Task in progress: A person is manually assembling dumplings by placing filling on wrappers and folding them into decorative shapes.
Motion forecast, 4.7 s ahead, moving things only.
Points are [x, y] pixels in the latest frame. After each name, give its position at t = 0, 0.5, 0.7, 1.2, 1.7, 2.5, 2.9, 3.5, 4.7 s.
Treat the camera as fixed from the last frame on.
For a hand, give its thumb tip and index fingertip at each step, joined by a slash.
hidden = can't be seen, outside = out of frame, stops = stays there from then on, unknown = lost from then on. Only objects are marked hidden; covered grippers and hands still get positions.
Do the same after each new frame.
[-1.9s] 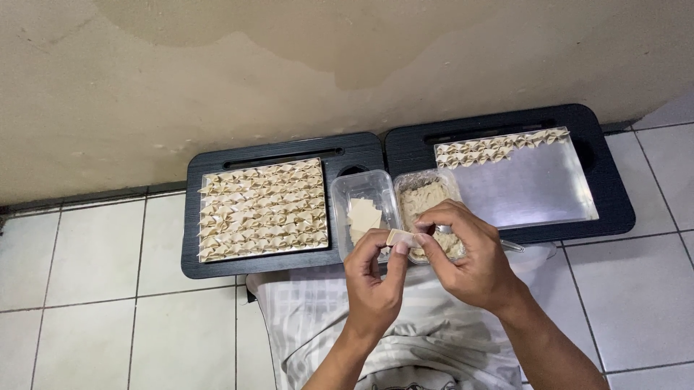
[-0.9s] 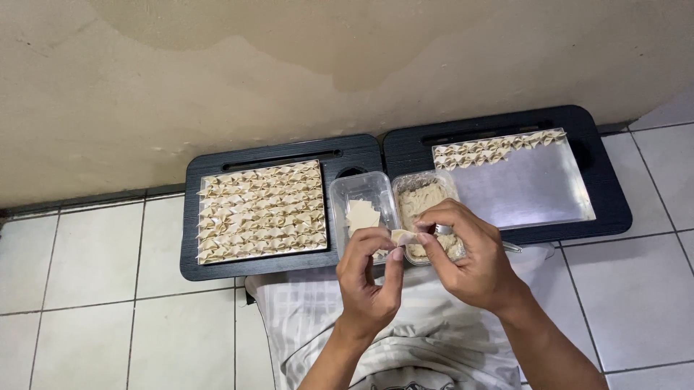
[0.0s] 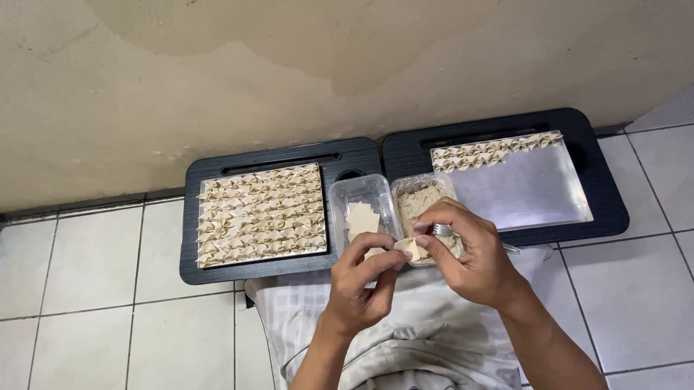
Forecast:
flower-folded dumpling: [408, 249] [408, 253] [408, 252] [413, 258] [415, 261] [409, 264] [407, 261] [395, 238] [386, 237]
left hand: [394, 266]/[407, 258] [395, 263]/[404, 258] [398, 263]/[408, 256] [398, 267]/[406, 262] [403, 272]/[411, 263] [395, 268]/[401, 262] [401, 262]/[390, 252] [390, 249]/[385, 244] [389, 251]/[380, 242]
right hand: [422, 241]/[419, 228] [428, 248]/[420, 222] [428, 249]/[421, 225] [427, 252]/[417, 228] [427, 256]/[415, 231] [419, 266]/[406, 244] [417, 267]/[410, 243] [413, 251]/[427, 224] [404, 255]/[405, 250]

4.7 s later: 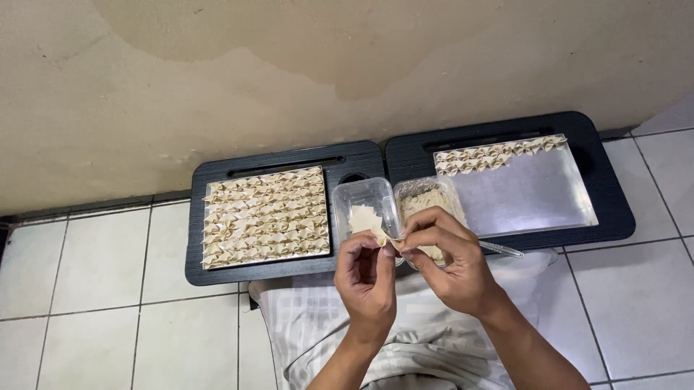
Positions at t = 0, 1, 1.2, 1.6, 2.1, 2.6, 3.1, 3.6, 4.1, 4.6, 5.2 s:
flower-folded dumpling: [387, 239] [388, 244] [386, 244] [387, 246] [390, 256] [390, 261] [393, 269] [395, 271] stops
left hand: [390, 253]/[381, 245] [387, 257]/[380, 250] [386, 257]/[377, 251] [391, 257]/[381, 250] [388, 264]/[379, 257] [390, 270]/[382, 262] [394, 276]/[385, 267] [392, 273]/[388, 267] stops
right hand: [404, 257]/[406, 253] [413, 261]/[404, 253] [408, 275]/[410, 252] [401, 261]/[403, 255] [413, 269]/[408, 259] [409, 275]/[410, 266] [405, 273]/[418, 260] [409, 278]/[424, 254] [410, 275]/[415, 254] [406, 272]/[417, 249] [404, 276]/[413, 256]

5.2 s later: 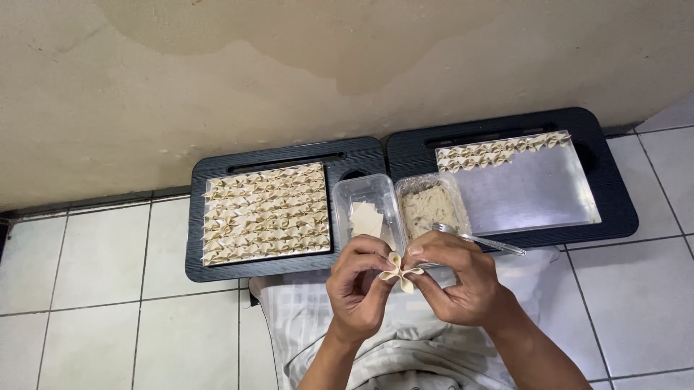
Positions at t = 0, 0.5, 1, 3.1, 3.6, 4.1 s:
flower-folded dumpling: [400, 273] [402, 263] [427, 234] [535, 157] [531, 156] [529, 154]
left hand: [398, 273]/[393, 269] [400, 269]/[395, 262] [384, 264]/[390, 259] unknown
right hand: [407, 275]/[417, 254] [414, 265]/[418, 246] [438, 242]/[444, 224] [540, 165]/[547, 144] [539, 163]/[542, 145] [527, 160]/[532, 146]

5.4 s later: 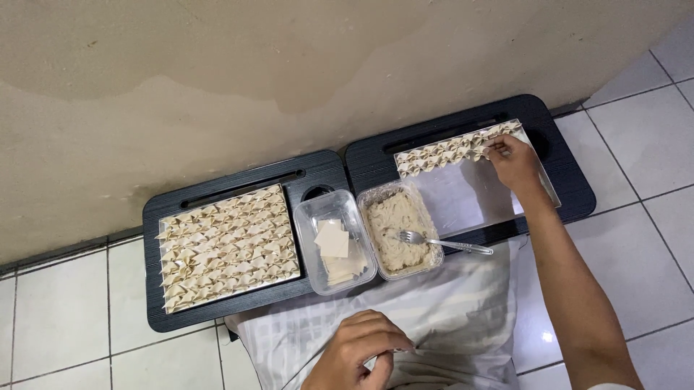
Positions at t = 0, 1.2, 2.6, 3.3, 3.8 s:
left hand: [385, 361]/[410, 353] [368, 320]/[381, 314] [331, 259]/[318, 237] stops
right hand: [487, 152]/[488, 148] [499, 173]/[503, 163] [341, 257]/[337, 244] [340, 255]/[339, 252] [339, 258]/[339, 250]

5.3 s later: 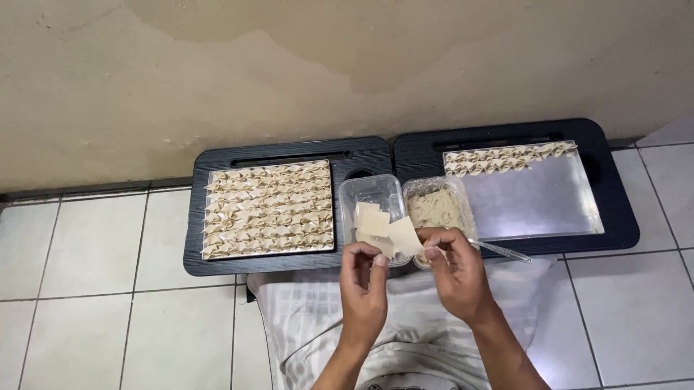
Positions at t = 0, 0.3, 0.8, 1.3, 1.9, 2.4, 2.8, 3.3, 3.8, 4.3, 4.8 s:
square dumpling wrapper: [404, 236] [395, 244] [411, 254] [430, 267] [422, 265] [398, 261] [400, 265] [402, 266] [404, 267] [402, 263] [405, 253]
metal fork: [484, 245] [484, 245] [484, 245] [484, 245] [484, 245] [482, 243] [476, 242] [478, 237] [476, 240] [475, 237] [472, 263]
left hand: [383, 261]/[379, 253] [392, 258]/[399, 250] [400, 263]/[407, 262] [409, 289]/[419, 254] [419, 276]/[413, 237] [397, 264]/[403, 258] [400, 268]/[406, 266] [402, 268]/[410, 265] [403, 268]/[411, 265] [402, 264]/[409, 266] [394, 254]/[412, 265]
right hand: [426, 252]/[426, 248] [402, 277]/[407, 272] [428, 268]/[431, 239] [447, 275]/[444, 273] [441, 276]/[437, 269] [489, 252]/[503, 236] [494, 253]/[489, 253] [489, 249]/[474, 233] [486, 244]/[483, 249] [492, 247]/[491, 248] [485, 272]/[475, 263]

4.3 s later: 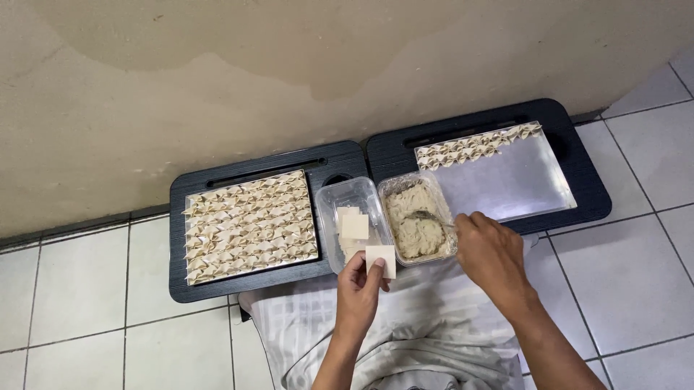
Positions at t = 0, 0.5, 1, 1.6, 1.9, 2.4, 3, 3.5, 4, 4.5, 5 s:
metal fork: [451, 225] [446, 252] [444, 250] [440, 256] [440, 260] [444, 257] [442, 257] [441, 258] [444, 257] [441, 258] [446, 251]
left hand: [381, 262]/[388, 263] [369, 253]/[388, 262] [364, 261]/[384, 269] [367, 267]/[383, 281] [366, 267]/[382, 281] [364, 267]/[383, 285] [362, 265]/[378, 269] [364, 263]/[387, 268] [363, 266]/[383, 280] [359, 266]/[378, 263] [364, 268]/[376, 254]
right hand: [466, 233]/[466, 235] [459, 259]/[448, 252] [471, 260]/[455, 251] [480, 258]/[463, 253] [484, 271]/[457, 255] [488, 266]/[460, 256] [488, 269]/[464, 262] [474, 274]/[457, 264] [480, 265]/[465, 257] [488, 269]/[460, 255] [487, 263]/[463, 257]

